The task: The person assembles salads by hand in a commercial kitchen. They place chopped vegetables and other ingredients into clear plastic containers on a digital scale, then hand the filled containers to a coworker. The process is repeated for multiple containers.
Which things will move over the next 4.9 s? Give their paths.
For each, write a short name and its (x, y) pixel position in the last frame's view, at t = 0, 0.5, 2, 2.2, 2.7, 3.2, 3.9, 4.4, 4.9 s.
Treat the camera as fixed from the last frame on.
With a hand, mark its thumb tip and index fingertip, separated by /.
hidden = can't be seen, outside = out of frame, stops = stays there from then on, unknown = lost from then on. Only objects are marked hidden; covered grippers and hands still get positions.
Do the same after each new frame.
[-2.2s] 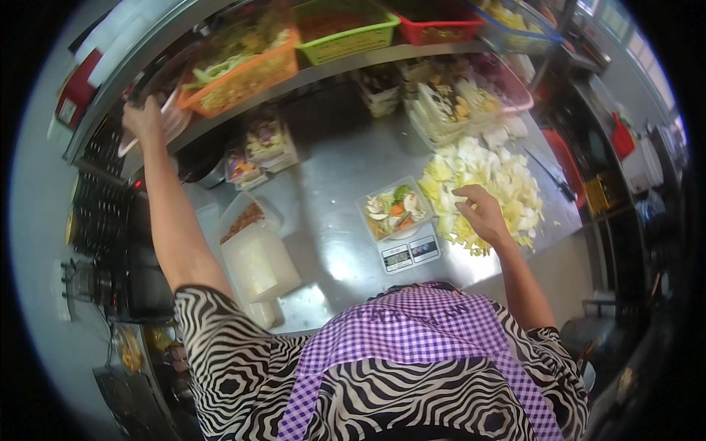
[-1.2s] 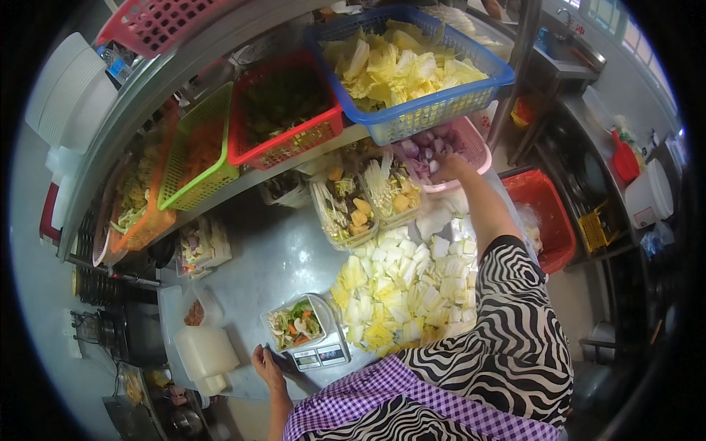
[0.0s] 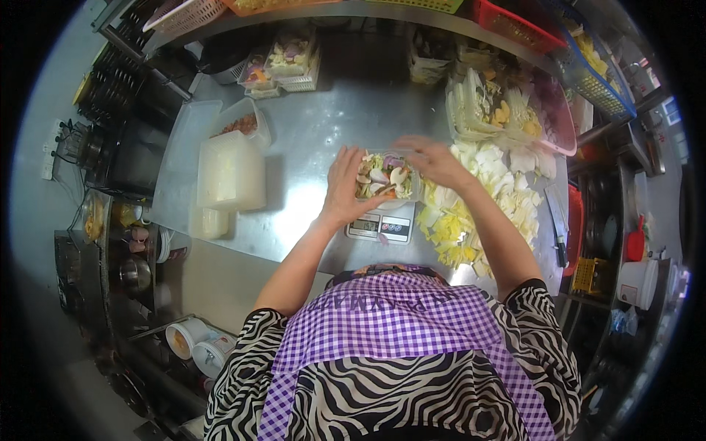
clear plastic container: (385, 179) (382, 176) (389, 177) (388, 178) (367, 111) (364, 79) (385, 60) stops
left hand: (380, 196)/(359, 152) (328, 209)/(327, 195) (392, 206)/(403, 156) (382, 205)/(407, 164) (381, 125)/(369, 88) (384, 84)/(378, 68) (361, 105)/(337, 67) (197, 176)/(189, 173) (351, 145)/(367, 135)
right hand: (410, 160)/(400, 146) (404, 267)/(389, 261) (416, 180)/(414, 169) (423, 185)/(417, 169) (445, 198)/(441, 190) (456, 220)/(452, 214) (462, 213)/(457, 209) (464, 235)/(458, 227) (467, 225)/(465, 211)

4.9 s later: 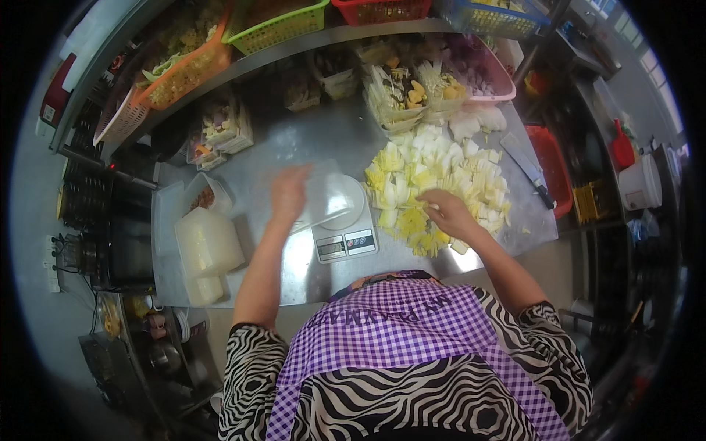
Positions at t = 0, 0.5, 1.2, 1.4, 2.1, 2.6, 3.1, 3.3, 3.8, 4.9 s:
clear plastic container: (322, 196) (342, 197) (343, 191) (341, 192) (333, 194) stops
handful of chopped cabbage: hidden hidden (402, 166) (363, 161) (324, 197) stops
handful of green pepper pieces: hidden hidden hidden hidden hidden hidden hidden hidden outside (340, 192)
left hand: (295, 182)/(305, 168) (314, 186)/(309, 169) (306, 203)/(295, 193) (318, 205)/(304, 192) (306, 206)/(298, 195) (287, 227)/(288, 221) (290, 228)/(291, 222) (288, 229)/(289, 225) (284, 231)/(286, 230) (289, 229)/(291, 225)
right hand: (427, 211)/(420, 199) (397, 211)/(378, 184) (401, 168)/(396, 160) (364, 169)/(357, 159) (403, 210)/(394, 195) (399, 180)/(402, 176) (386, 169)/(387, 165) (388, 110)/(389, 105) (356, 18)/(344, 1) (368, 128)/(353, 125)

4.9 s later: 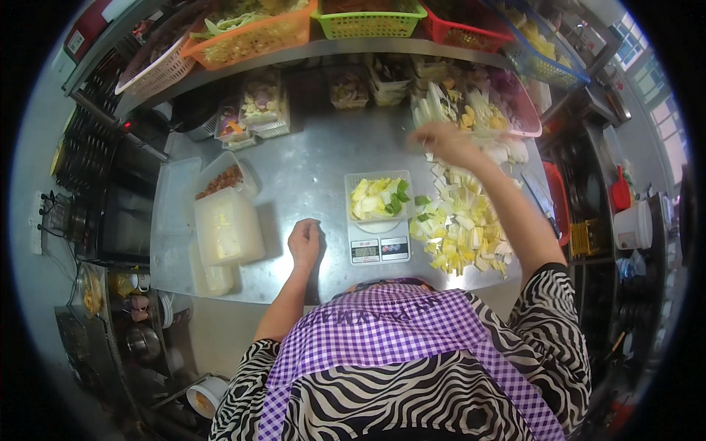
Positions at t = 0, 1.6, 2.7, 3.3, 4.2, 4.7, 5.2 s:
handful of carrot slices: hidden (381, 159) (374, 188) stops
handful of cauliflower pieces: hidden hidden (209, 29) (224, 10) (370, 187) (376, 196) (374, 199)
left hand: (313, 227)/(315, 223) (315, 228)/(316, 225) (205, 30)/(191, 17) (231, 12)/(220, 12) (367, 193)/(362, 174) (359, 191)/(361, 179) (312, 122)/(311, 107)
right hand: (426, 140)/(411, 135) (368, 149)/(358, 141) (414, 76)/(414, 59) (393, 87)/(385, 74) (392, 187)/(387, 180) (381, 214)/(379, 196) (400, 206)/(394, 185)

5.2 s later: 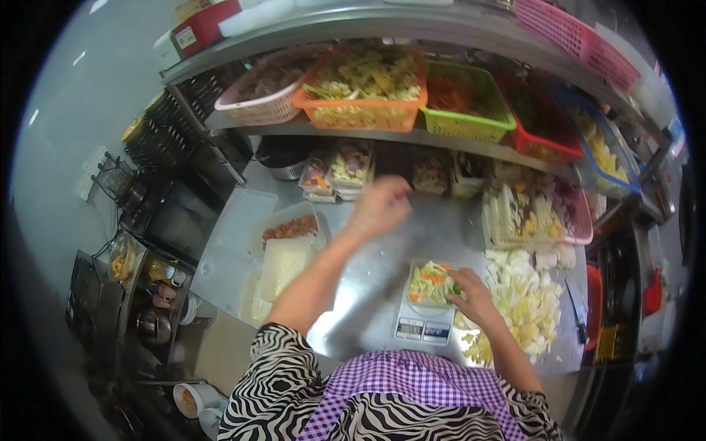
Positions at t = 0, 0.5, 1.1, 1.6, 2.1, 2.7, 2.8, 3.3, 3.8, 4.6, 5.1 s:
white cutting board: hidden hidden hidden hidden (646, 275) (646, 275) (646, 275) (646, 275) (631, 296) (635, 337) (624, 312)
handful of mushroom slices: hidden hidden (255, 80) (249, 75) (449, 279) (458, 285) stops
left hand: (398, 205)/(400, 191) (295, 99)/(282, 100) (264, 80)/(262, 74) (244, 63)/(243, 62) (450, 278)/(453, 267) (466, 301)/(476, 280) (474, 330)/(490, 315) (535, 333)/(543, 325) (613, 301)/(599, 323) (627, 319)/(630, 323) (616, 302)/(615, 297)
right hand: (453, 296)/(453, 276) (481, 313)/(481, 305) (480, 313)/(479, 306) (489, 313)/(487, 306) (467, 300)/(475, 281) (538, 363)/(552, 358) (539, 357)/(556, 353) unknown

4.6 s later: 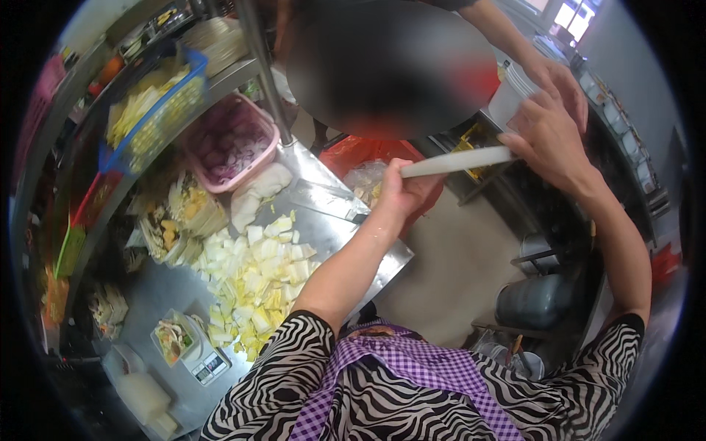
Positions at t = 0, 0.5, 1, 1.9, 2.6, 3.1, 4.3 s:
white cutting board: (458, 162) (422, 144) (389, 160) (387, 158) (364, 170) stops
handful of red onion slices: hidden hidden hidden hidden hidden (268, 145) (160, 328)
left hand: (410, 162)/(425, 160) (389, 151)/(388, 145) (386, 179)/(385, 179) (272, 306)/(259, 290) (194, 329)/(176, 312) (181, 332)/(159, 320) (189, 345)/(156, 337)
right hand: (506, 132)/(526, 132) (483, 145)/(493, 146) (454, 174)/(456, 171) (410, 185)/(406, 181) (214, 142)/(218, 136) (271, 156)/(276, 148) (158, 329)/(155, 323)

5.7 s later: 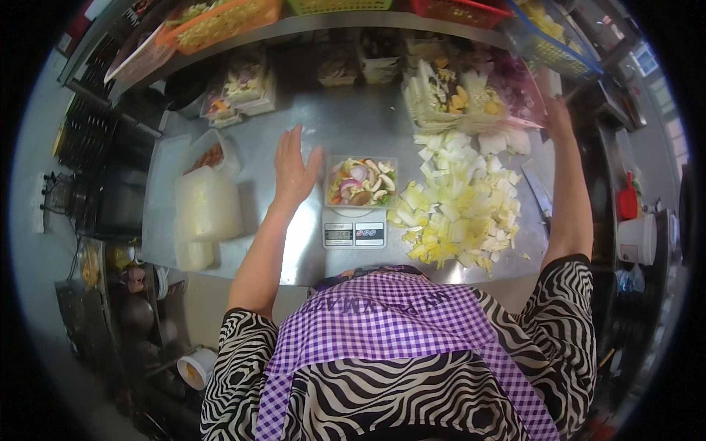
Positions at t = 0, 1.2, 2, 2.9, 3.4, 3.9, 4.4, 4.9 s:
clear plastic container: (362, 182) (362, 182) (362, 182) (362, 182) (362, 182) (362, 182) (362, 182) (356, 149)
white cabbage piece: hidden hidden hidden (398, 154) (342, 170) (340, 171) hidden hidden
left hand: (330, 153)/(309, 123) (351, 201)/(370, 144) (287, 199)/(282, 180) (300, 200)/(296, 182) (320, 196)/(310, 168) (336, 189)/(327, 185) (356, 175)/(355, 135) (355, 172)/(370, 134)
right hand: (553, 103)/(550, 100) (444, 202)/(441, 198) (431, 202)/(430, 198) (396, 161)/(387, 149) (386, 169)/(374, 162) (425, 207)/(419, 202) (435, 176)/(422, 173) (444, 214)/(441, 206)

